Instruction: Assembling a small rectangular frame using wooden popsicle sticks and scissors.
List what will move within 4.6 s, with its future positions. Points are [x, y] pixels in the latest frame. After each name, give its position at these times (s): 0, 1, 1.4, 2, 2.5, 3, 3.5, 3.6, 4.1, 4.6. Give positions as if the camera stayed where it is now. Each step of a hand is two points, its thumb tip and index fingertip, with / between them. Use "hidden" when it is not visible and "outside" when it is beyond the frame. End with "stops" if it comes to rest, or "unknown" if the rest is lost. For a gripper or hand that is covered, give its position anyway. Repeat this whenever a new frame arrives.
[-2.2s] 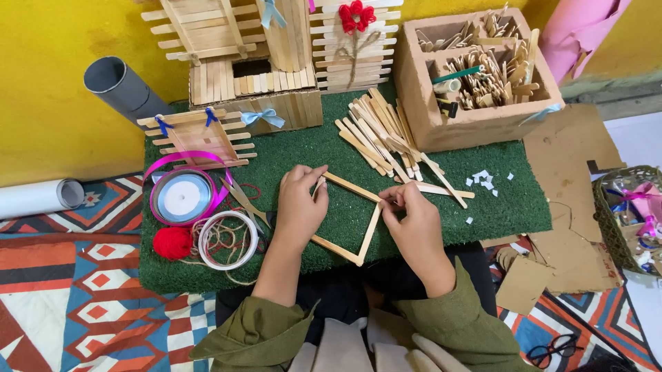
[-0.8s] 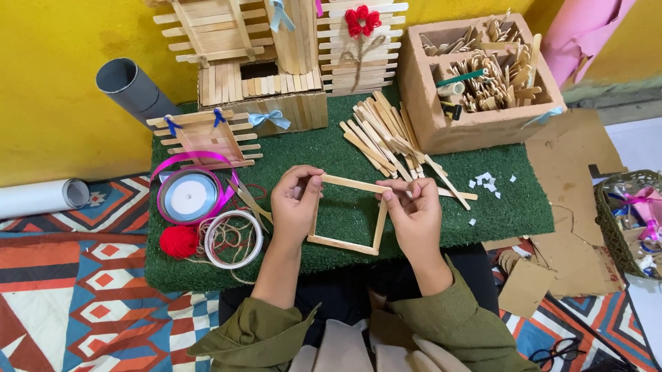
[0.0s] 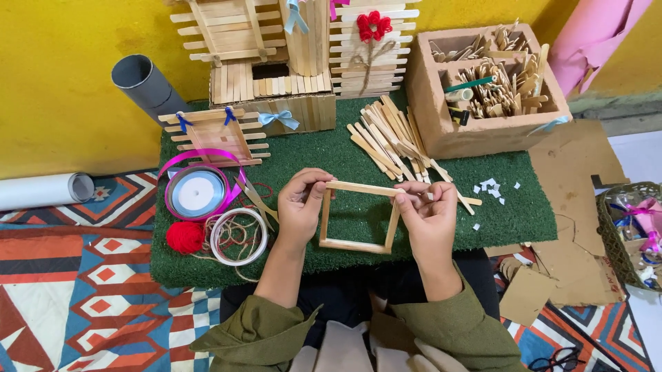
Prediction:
square popsicle stick frame: [360, 217] [356, 210] [366, 198] [370, 199] [358, 209] [348, 225] [353, 217] [353, 211] [349, 206] [345, 201]
single wooden popsicle stick: [411, 178] [411, 178] [411, 178] [411, 178] [411, 178] [411, 178] [411, 178] [411, 178] [411, 178] [445, 198]
left hand: [323, 180]/[331, 177] [314, 205]/[321, 195] [326, 213]/[333, 199] [326, 208]/[333, 201] [328, 208]/[329, 201] [322, 181]/[322, 177] [325, 177]/[326, 171] [315, 173]/[325, 166] [322, 175]/[320, 165] [318, 180]/[300, 150]
right hand: [403, 194]/[433, 199] [392, 221]/[436, 229] [403, 213]/[443, 228] [402, 215]/[440, 239] [400, 216]/[439, 230] [394, 203]/[425, 190] [396, 192]/[424, 186] [404, 184]/[426, 183] [375, 246]/[398, 245] [417, 205]/[434, 207]

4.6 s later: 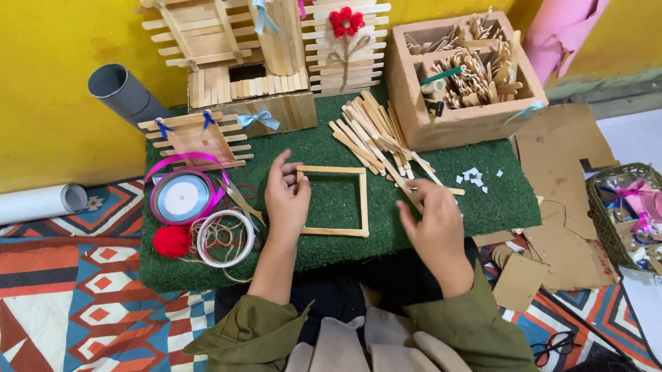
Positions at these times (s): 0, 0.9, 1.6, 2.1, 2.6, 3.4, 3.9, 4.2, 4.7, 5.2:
single wooden popsicle stick: [408, 190] [359, 215] [360, 218] [362, 229] [355, 238] [387, 260] [381, 250] [379, 254] [381, 284] [380, 298]
left hand: [305, 182]/[285, 152] [352, 206]/[357, 200] [326, 209]/[332, 203] [338, 219]/[337, 207] [333, 225]/[335, 212] [380, 251]/[383, 242] [379, 254]/[384, 244] [378, 256]/[383, 244] [382, 269]/[394, 269] [381, 271]/[388, 287]
right hand: [400, 200]/[416, 202] [379, 233]/[407, 230] [414, 229]/[434, 234] [388, 248]/[425, 286] [380, 290]/[401, 265] [399, 237]/[397, 241] [386, 237]/[382, 239] [385, 239]/[388, 241] [389, 252]/[378, 240] [390, 258]/[385, 263]

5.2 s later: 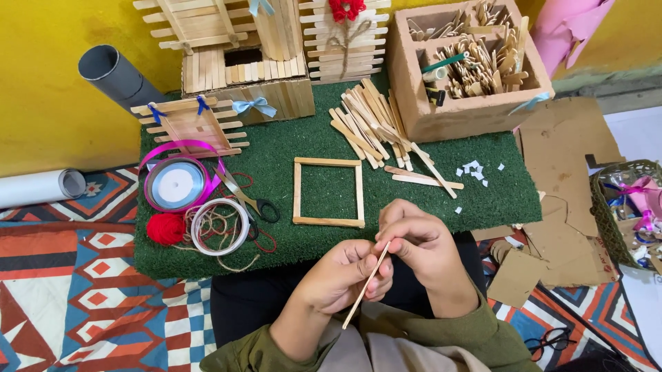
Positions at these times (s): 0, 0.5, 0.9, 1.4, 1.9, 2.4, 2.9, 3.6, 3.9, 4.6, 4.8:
single wooden popsicle stick: [366, 284] [367, 227] [343, 179] [341, 162] [342, 161] [351, 168] stops
left hand: [375, 258]/[381, 274] [372, 237]/[372, 229] [352, 170]/[353, 153] [343, 158]/[354, 161] [340, 164]/[351, 171] [348, 174]/[357, 176] stops
right hand: [383, 244]/[379, 250] [379, 230]/[379, 221] [355, 147]/[357, 146] [356, 162]/[357, 158] [351, 179]/[354, 180] [351, 185]/[350, 189] [350, 184]/[346, 188] [351, 185]/[350, 189] stops

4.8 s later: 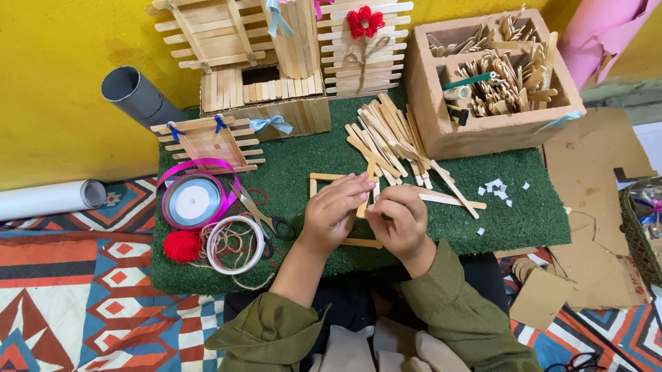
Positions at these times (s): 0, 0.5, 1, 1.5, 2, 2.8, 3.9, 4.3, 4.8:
single wooden popsicle stick: [366, 187] [368, 188] [368, 188] [364, 190] [367, 217] [349, 201] [354, 225] stops
left hand: [363, 193]/[372, 198] [365, 195]/[373, 198] [365, 194]/[373, 198] [357, 188]/[362, 187] [366, 201]/[369, 192] [338, 182]/[339, 170] [360, 217]/[359, 189] [366, 224]/[369, 195] [370, 222]/[370, 200]
right hand: [366, 204]/[368, 205] [369, 204]/[365, 213] [371, 203]/[365, 211] [379, 186]/[378, 189] [375, 184]/[375, 184] [364, 261]/[361, 254] [393, 214]/[385, 209] [370, 211]/[387, 198] [372, 205]/[389, 195]

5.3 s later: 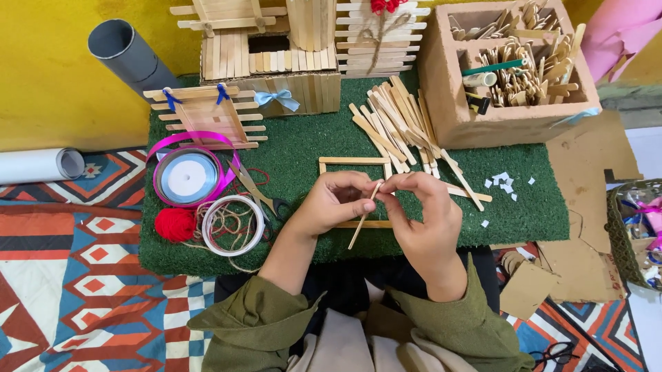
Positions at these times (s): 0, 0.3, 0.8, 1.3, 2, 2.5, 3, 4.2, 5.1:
left hand: [377, 208]/[376, 192] [375, 210]/[375, 194] [377, 207]/[378, 191] [374, 206]/[375, 187] [374, 206]/[375, 185] [371, 205]/[371, 184] [364, 201]/[367, 181] [373, 205]/[373, 187] [373, 199]/[375, 184]
right hand: [383, 190]/[403, 183] [384, 191]/[398, 183] [385, 194]/[408, 192] [382, 193]/[395, 194] [384, 184]/[382, 187] [384, 183]/[379, 182] [385, 184]/[381, 182] stops

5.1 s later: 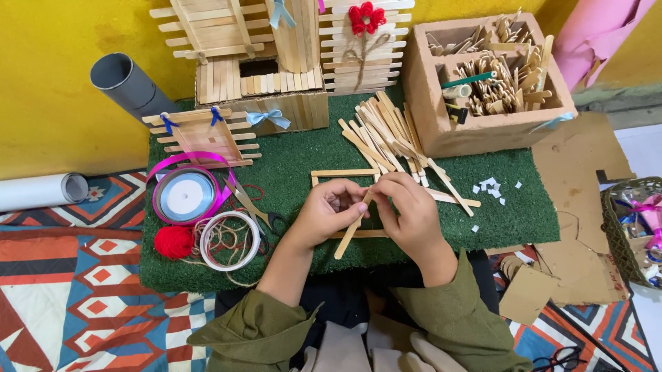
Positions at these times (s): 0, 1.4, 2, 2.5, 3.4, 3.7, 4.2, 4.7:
single wooden popsicle stick: [354, 223] [343, 191] [344, 191] [394, 193] [400, 192] [393, 194] [355, 206] [373, 198]
left hand: [365, 208]/[366, 194] [329, 173]/[327, 163] [326, 172]/[318, 166] [325, 190]/[316, 158] [375, 251]/[359, 248] [366, 266]/[356, 234] [360, 262]/[360, 233] [311, 223]/[296, 200]
right hand: [375, 192]/[372, 192] [494, 188]/[494, 185] [434, 203]/[422, 196] [403, 209]/[403, 201] [405, 209]/[409, 199] [401, 219]/[405, 204] [373, 234]/[369, 218] [382, 217]/[382, 209]

